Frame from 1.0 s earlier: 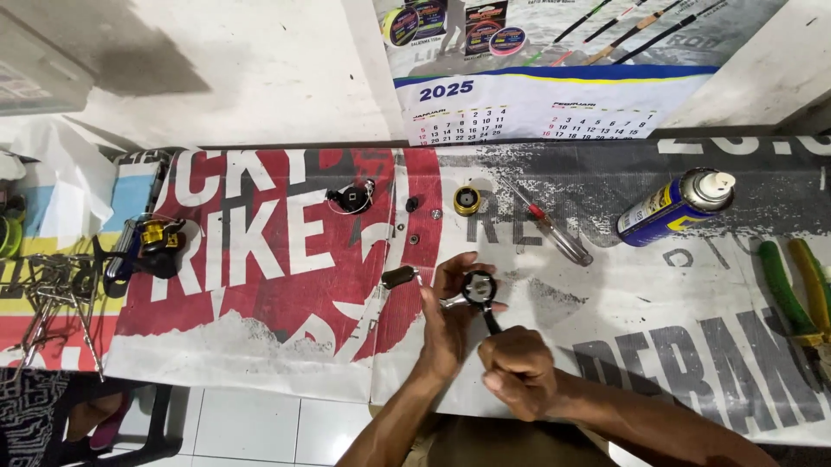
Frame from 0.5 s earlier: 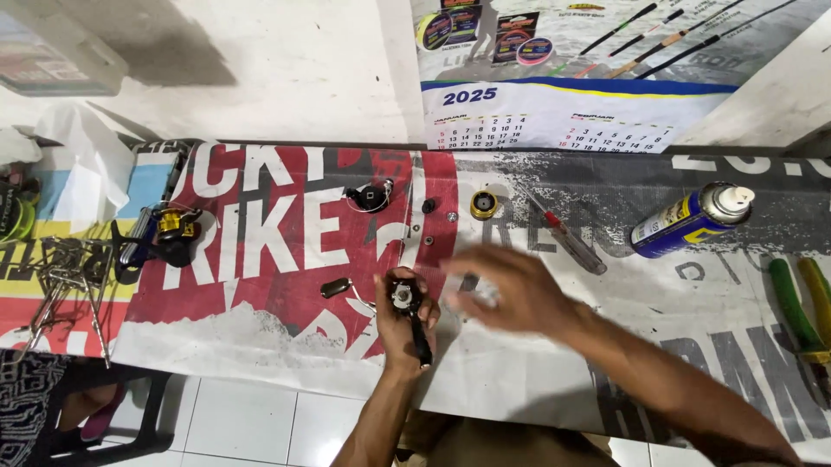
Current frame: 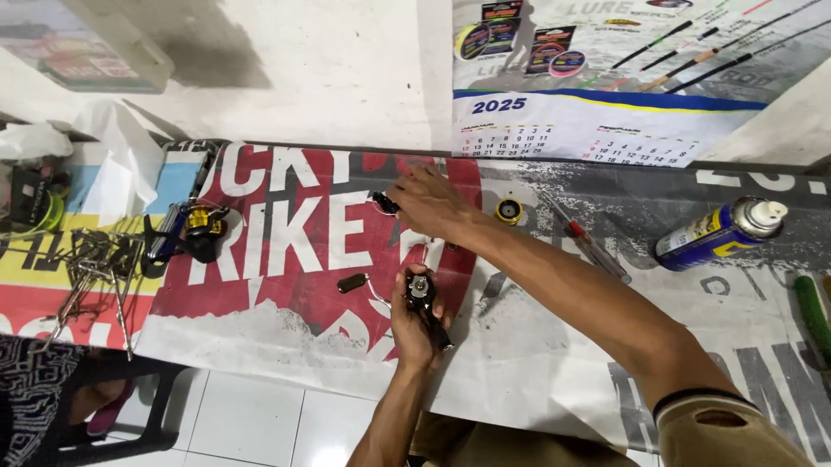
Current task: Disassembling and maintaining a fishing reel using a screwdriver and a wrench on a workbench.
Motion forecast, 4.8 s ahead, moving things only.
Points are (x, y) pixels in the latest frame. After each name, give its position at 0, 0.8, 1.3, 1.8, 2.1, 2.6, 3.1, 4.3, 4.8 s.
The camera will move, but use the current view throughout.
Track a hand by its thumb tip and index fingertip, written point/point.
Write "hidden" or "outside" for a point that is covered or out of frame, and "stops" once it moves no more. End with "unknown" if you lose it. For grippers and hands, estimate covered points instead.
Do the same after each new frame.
black fishing reel body with crank handle: (419, 293) (427, 314) (487, 295) (487, 275) (486, 270) (489, 266) (495, 266) (516, 273) (509, 269)
black reel rotor with wire bail: (388, 202) (485, 239) (554, 266) (553, 273) (550, 276) (551, 276) (552, 273) (548, 274) (540, 275)
left hand: (397, 277)/(423, 269) (408, 295)/(430, 295) (472, 270)/(491, 275) (474, 253)/(490, 256) (473, 251)/(491, 251) (477, 254)/(493, 246) (495, 269)/(499, 249) (519, 291)/(524, 250) (519, 281)/(529, 242)
right hand: (399, 215)/(392, 195) (488, 253)/(484, 233) (571, 261)/(559, 251) (569, 269)/(556, 265) (568, 270)/(553, 267) (571, 269)/(554, 265) (573, 268)/(559, 262) (540, 290)/(553, 264) (524, 303)/(543, 262)

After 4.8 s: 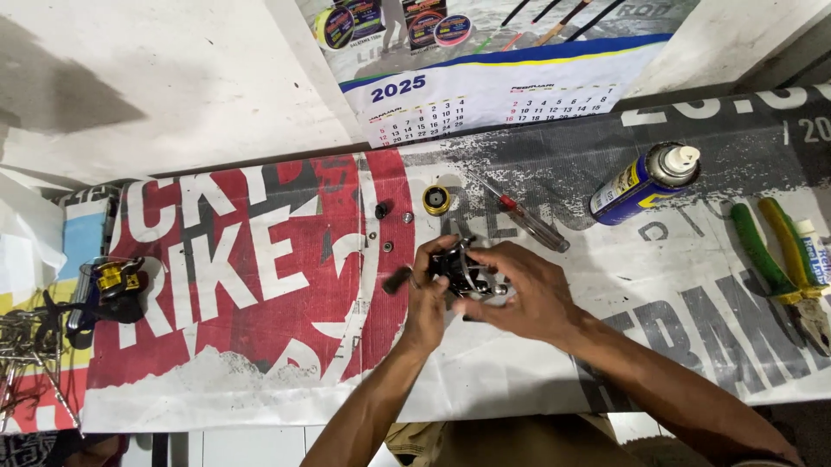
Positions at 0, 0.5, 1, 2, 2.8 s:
black fishing reel body with crank handle: (441, 270) (434, 283) stops
black reel rotor with wire bail: (470, 274) (439, 281) (435, 281) (438, 272) (430, 274)
left hand: (452, 283)/(458, 235) (410, 268)/(442, 241) (411, 265)/(439, 243) (409, 266)/(433, 239) (400, 263)/(424, 239)
right hand: (461, 304)/(472, 258) (457, 287)/(440, 269) (442, 289)/(423, 267) (427, 295)/(437, 255) (433, 295)/(428, 245)

